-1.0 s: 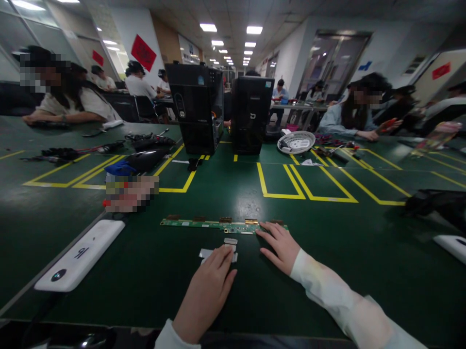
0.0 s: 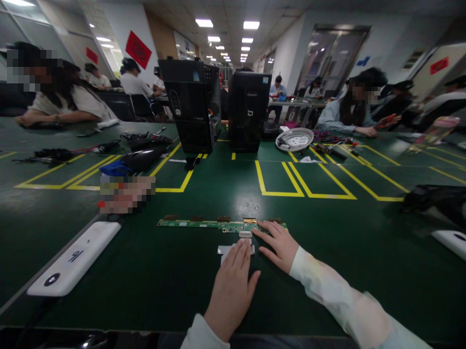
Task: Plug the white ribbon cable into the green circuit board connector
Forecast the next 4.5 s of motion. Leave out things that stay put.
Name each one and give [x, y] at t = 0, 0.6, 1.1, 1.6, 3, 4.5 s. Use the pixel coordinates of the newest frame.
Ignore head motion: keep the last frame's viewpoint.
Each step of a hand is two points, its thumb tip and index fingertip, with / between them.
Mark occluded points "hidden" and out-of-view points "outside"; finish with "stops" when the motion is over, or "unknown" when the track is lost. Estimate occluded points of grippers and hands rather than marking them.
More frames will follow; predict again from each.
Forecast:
white ribbon cable: [226, 250] [226, 250] [226, 250] [226, 250] [234, 250] [269, 272]
long green circuit board: [222, 225] [222, 225] [222, 225] [222, 225] [222, 225] [252, 233]
left hand: [256, 270]/[252, 246] [256, 270]/[252, 246] [255, 269]/[252, 245] [253, 268]/[252, 245] [247, 257]/[253, 242] [151, 252]/[150, 237]
right hand: [260, 247]/[253, 231] [260, 248]/[253, 231] [260, 250]/[253, 231] [261, 250]/[253, 231] [261, 252]/[253, 231] [287, 277]/[274, 251]

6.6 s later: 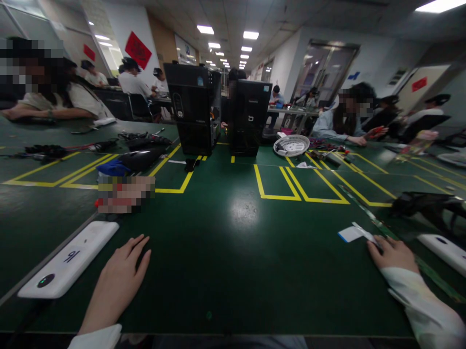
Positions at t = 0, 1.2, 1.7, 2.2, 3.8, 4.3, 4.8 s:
white ribbon cable: [357, 232] [196, 270] [192, 274] stops
long green circuit board: [389, 234] [385, 227] [385, 227] [385, 227] [366, 231] [326, 225] [255, 219]
right hand: [369, 240]/[374, 238] [217, 273]/[211, 247] [216, 282]/[209, 250] [328, 206]/[336, 199] [369, 238]/[382, 238] [340, 241]/[343, 228] [275, 239]/[271, 223]

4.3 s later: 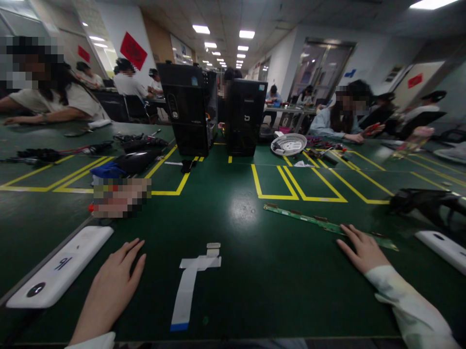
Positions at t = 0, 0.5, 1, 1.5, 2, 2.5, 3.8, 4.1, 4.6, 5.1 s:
white ribbon cable: [189, 276] [189, 276] [189, 276] [189, 276] [189, 276] [189, 276] [215, 248] stops
long green circuit board: [323, 224] [251, 220] [226, 219] [216, 223] stops
left hand: [145, 258]/[142, 241] [145, 258]/[142, 241] [145, 257]/[142, 241] [144, 258]/[141, 242] [145, 257]/[144, 241] [183, 265]/[190, 246] [244, 264]/[243, 243] [245, 264]/[243, 242] [243, 258]/[243, 241] [240, 254]/[242, 240]
right hand: [338, 240]/[341, 226] [273, 239]/[268, 223] [243, 240]/[243, 223] [232, 247]/[233, 226] [240, 244]/[236, 226] [251, 246]/[244, 229] [250, 246]/[243, 229] unknown

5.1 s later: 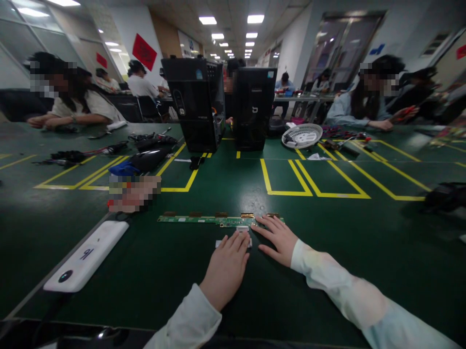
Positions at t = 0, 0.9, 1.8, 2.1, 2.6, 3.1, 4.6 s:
white ribbon cable: [224, 243] [223, 241] [224, 254] [224, 254] [224, 255] [284, 266] [387, 235]
long green circuit board: [221, 220] [221, 220] [221, 220] [221, 220] [220, 220] [272, 228] [429, 244]
left hand: [248, 252]/[251, 238] [249, 251]/[251, 237] [155, 257]/[156, 238] [159, 252]/[157, 236] stops
right hand: [259, 246]/[251, 227] [260, 247]/[252, 227] [260, 247]/[252, 227] [261, 243]/[251, 229] [250, 255]/[241, 233] [310, 266]/[298, 245] [411, 258]/[422, 253]

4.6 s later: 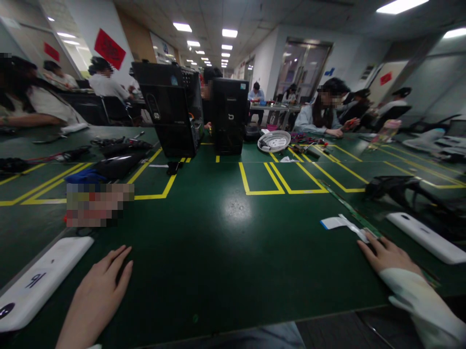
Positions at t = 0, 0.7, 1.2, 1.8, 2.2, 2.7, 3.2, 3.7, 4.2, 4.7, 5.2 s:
white ribbon cable: [341, 221] [330, 200] [328, 201] [328, 205] [286, 211] [201, 253] [178, 271] stops
long green circuit board: [366, 224] [347, 203] [347, 203] [347, 203] [347, 203] [347, 203] [347, 203] [347, 203] [347, 203] [347, 203] [345, 210]
right hand: [358, 238]/[366, 232] [339, 210]/[349, 213] [341, 210]/[350, 212] [342, 211]/[349, 214] [301, 215]/[298, 208] [226, 247]/[218, 234] [209, 263]/[198, 246] [214, 265]/[200, 242] [298, 203]/[309, 194] [344, 211]/[359, 217] [343, 223]/[357, 224]

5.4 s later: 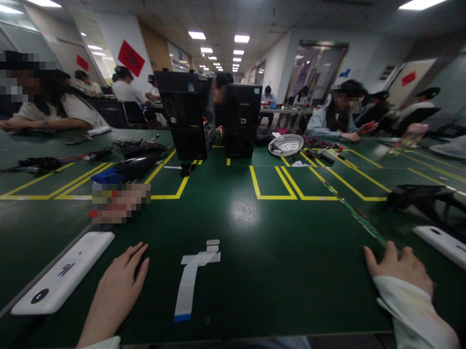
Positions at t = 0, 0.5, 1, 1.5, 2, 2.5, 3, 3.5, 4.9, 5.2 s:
white ribbon cable: [189, 272] [189, 272] [189, 272] [189, 272] [189, 272] [189, 272] [189, 272] [189, 272] [219, 239] [218, 239]
long green circuit board: [368, 226] [342, 219] [322, 214] [307, 210] [246, 214] [227, 217] [226, 217] [215, 217] stops
left hand: [148, 261]/[146, 245] [148, 261]/[146, 245] [149, 261]/[146, 245] [150, 261]/[147, 245] [149, 261]/[146, 245] [149, 261]/[146, 245] [149, 261]/[147, 245] [160, 262]/[163, 244] [247, 254]/[242, 233] [246, 253]/[241, 233]

